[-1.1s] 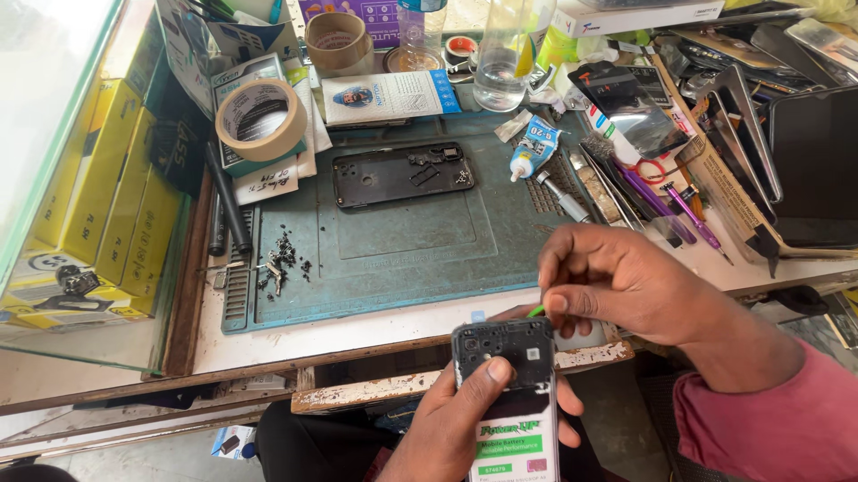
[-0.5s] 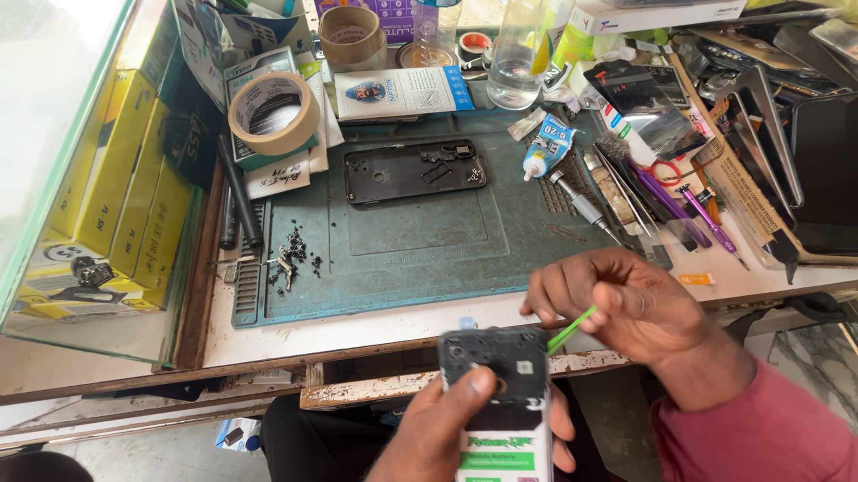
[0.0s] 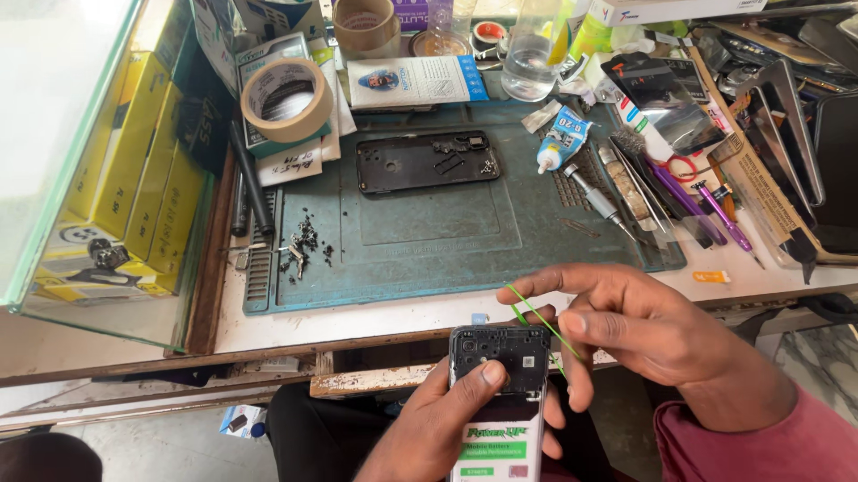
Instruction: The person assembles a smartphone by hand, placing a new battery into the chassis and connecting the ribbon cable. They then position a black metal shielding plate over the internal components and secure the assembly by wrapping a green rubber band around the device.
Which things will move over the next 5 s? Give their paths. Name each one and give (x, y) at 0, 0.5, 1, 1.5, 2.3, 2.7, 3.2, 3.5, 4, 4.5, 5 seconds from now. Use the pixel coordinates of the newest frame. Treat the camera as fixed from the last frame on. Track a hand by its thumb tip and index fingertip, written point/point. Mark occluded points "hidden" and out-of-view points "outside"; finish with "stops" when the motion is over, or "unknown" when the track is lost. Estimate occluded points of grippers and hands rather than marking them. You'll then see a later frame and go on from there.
open smartphone with white and green battery: (499, 408) (514, 357) (487, 413) (472, 409) (544, 396) (545, 371) (534, 425) (542, 433) (533, 412) (576, 430) (575, 438)
green rubber band: (539, 317) (473, 398) (513, 361) (559, 321) (550, 465) (596, 436) (565, 370) (548, 368) (603, 349) (608, 368) (576, 435)
left hand: (498, 364)/(533, 356) (507, 397)/(535, 320) (489, 376)/(519, 368) (467, 381)/(505, 337) (567, 421)/(556, 338) (570, 384)/(558, 337) (547, 399)/(576, 389) (543, 404)/(594, 375) (537, 390)/(567, 352) (602, 449)/(598, 357) (594, 451)/(570, 365)
right hand: (570, 317)/(512, 301) (517, 446)/(476, 393) (620, 374)/(616, 359) outside/(688, 210) outside outside (662, 390)/(674, 376) (642, 333)/(662, 327) outside/(773, 342) (787, 352)/(588, 270) outside/(599, 453)

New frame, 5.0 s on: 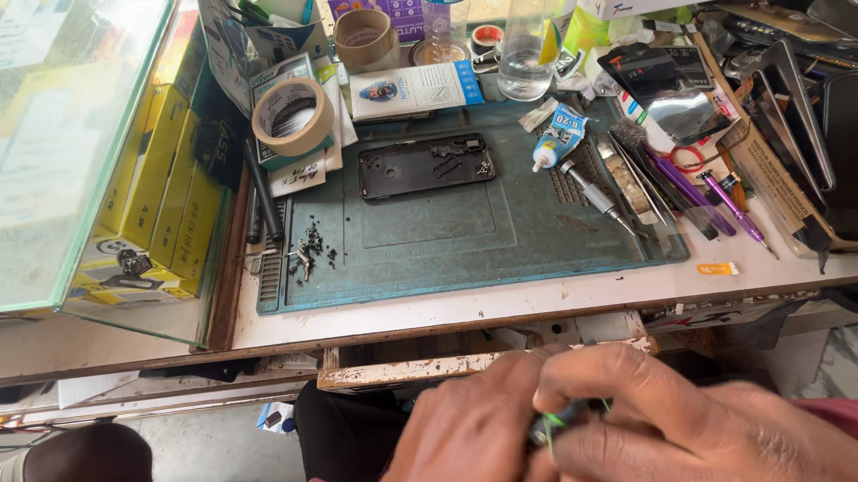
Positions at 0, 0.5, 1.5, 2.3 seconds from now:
open smartphone with white and green battery: (555, 426) (522, 407) (501, 396) (471, 352)
green rubber band: (552, 422) (522, 356) (498, 340) (433, 281)
left hand: (572, 438)/(553, 355) (528, 372)/(559, 377) (488, 349)/(544, 353) (428, 295)/(469, 246)
right hand: (595, 475)/(574, 439) (578, 365)/(587, 342) (561, 337)/(558, 305) (543, 403)/(534, 289)

